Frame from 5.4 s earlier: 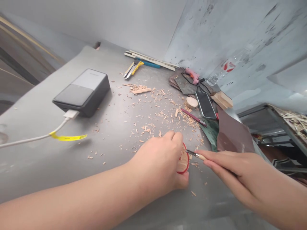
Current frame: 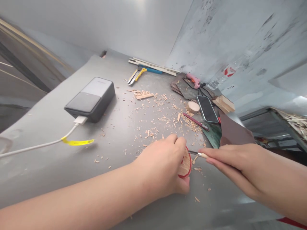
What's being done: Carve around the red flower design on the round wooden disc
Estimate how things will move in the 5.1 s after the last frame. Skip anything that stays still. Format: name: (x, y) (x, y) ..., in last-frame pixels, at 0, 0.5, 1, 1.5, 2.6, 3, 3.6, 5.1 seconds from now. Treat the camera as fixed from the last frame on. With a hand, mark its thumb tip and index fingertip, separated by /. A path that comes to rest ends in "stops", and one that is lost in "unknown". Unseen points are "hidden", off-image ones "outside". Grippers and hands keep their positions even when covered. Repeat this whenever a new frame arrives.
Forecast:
round wooden disc with red flower: (184, 163) (184, 164) (184, 164) (182, 162) (167, 110) (166, 111) (165, 113) (162, 109)
wood-handled carving knife: hidden hidden hidden (206, 164) (188, 109) (185, 111) (185, 115) (176, 135)
left hand: (183, 178)/(182, 156) (184, 176)/(181, 156) (185, 176)/(181, 155) (185, 179)/(182, 153) (177, 84)/(182, 95) (179, 85)/(179, 99) (176, 84)/(179, 99) (159, 79)/(178, 93)

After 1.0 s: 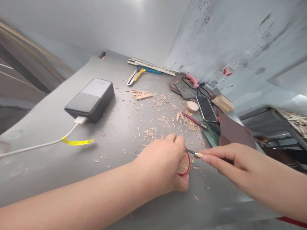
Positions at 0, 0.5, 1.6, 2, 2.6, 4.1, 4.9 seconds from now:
round wooden disc with red flower: (183, 163) (181, 161) (166, 109) (164, 110) (163, 112) (160, 108) (153, 100)
wood-handled carving knife: hidden (205, 162) (186, 108) (184, 110) (184, 113) (174, 133) (174, 129)
left hand: (184, 175)/(180, 154) (184, 178)/(182, 152) (174, 83)/(180, 94) (176, 84)/(177, 98) (173, 83)/(176, 98) (157, 78)/(176, 92) (144, 72)/(170, 83)

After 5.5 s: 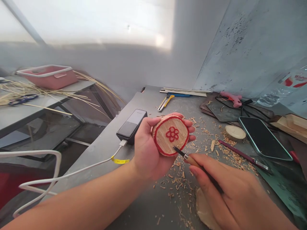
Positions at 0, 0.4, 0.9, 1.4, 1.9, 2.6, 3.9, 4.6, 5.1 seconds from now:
round wooden disc with red flower: (172, 135) (171, 134) (172, 135) (172, 137) (173, 138) (182, 144) (204, 184) (194, 146) (196, 150)
wood-handled carving knife: (200, 168) (200, 168) (205, 167) (202, 169) (201, 168) (219, 169) (259, 151) (247, 158) (255, 160)
left hand: (162, 116)/(180, 117) (160, 116)/(180, 116) (161, 117)/(184, 116) (161, 121)/(182, 120) (164, 121)/(185, 120) (179, 116)/(202, 127) (208, 149)/(239, 182) (188, 115)/(219, 121) (190, 118)/(228, 135)
right hand: (193, 170)/(190, 175) (194, 167)/(191, 177) (196, 165)/(194, 178) (194, 166)/(190, 176) (196, 168)/(185, 164) (207, 170)/(202, 173) (256, 129)/(268, 133) (238, 157)/(244, 153) (244, 160)/(228, 156)

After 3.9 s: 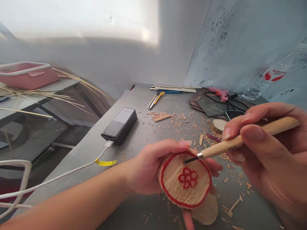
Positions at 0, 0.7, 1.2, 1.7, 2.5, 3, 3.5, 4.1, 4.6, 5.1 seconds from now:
round wooden disc with red flower: (186, 179) (176, 141) (178, 144) (177, 142) (181, 143) (182, 137) (184, 141) (185, 141) (185, 141) (186, 143)
wood-handled carving knife: (237, 141) (226, 148) (234, 150) (227, 150) (229, 148) (230, 146) (231, 150) (235, 150) (232, 151) (232, 153)
left hand: (190, 143)/(218, 173) (168, 108)/(201, 113) (171, 112)/(209, 127) (194, 143)/(207, 132) (203, 145)/(202, 137) (203, 142)/(196, 130) (209, 153)/(201, 137) (208, 148)/(200, 137) (207, 148)/(199, 137) (213, 161)/(205, 141)
right hand: (234, 120)/(245, 123) (218, 148)/(224, 144) (223, 151)/(211, 148) (222, 152)/(205, 145) unknown

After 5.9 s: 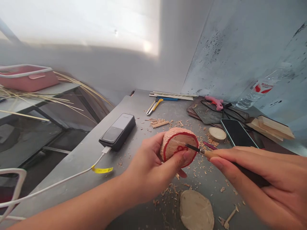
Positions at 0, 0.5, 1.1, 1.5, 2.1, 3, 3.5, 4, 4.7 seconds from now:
round wooden disc with red flower: (180, 148) (180, 150) (182, 151) (178, 146) (179, 147) (177, 148) (180, 150) (177, 143) (176, 145)
wood-handled carving knife: (224, 162) (218, 160) (216, 162) (229, 151) (221, 160) (215, 160) (214, 158) (220, 157) (214, 159)
left hand: (200, 163)/(192, 143) (206, 164)/(196, 145) (205, 162)/(197, 149) (200, 150)/(190, 143) (199, 158)/(192, 144) (203, 159)/(192, 146) (206, 164)/(196, 149) (199, 157)/(192, 138) (201, 158)/(193, 142)
right hand: (216, 165)/(207, 161) (210, 164)/(199, 162) (209, 162)/(197, 163) (222, 153)/(215, 152) (212, 161)/(206, 165) (209, 164)/(200, 164) (206, 162)/(197, 165) (211, 157)/(202, 160) (206, 163)/(196, 163)

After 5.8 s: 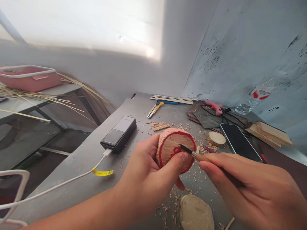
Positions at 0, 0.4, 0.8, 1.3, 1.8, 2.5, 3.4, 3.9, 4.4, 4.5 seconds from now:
round wooden disc with red flower: (177, 151) (176, 151) (176, 151) (177, 152) (178, 154) (180, 156) (181, 159) stops
left hand: (199, 161)/(191, 150) (198, 161)/(190, 151) (195, 155)/(190, 152) (199, 163)/(190, 154) (195, 158)/(192, 156) (198, 163)/(195, 159) (197, 164)/(195, 163) (194, 164)/(194, 164) stops
right hand: (203, 167)/(194, 167) (202, 168)/(191, 164) (202, 167)/(192, 169) (203, 167)/(192, 167) (203, 167)/(191, 164) (202, 166)/(189, 171) (200, 168)/(194, 177) (202, 169)/(197, 179) (202, 168)/(193, 173) (201, 168)/(196, 180)

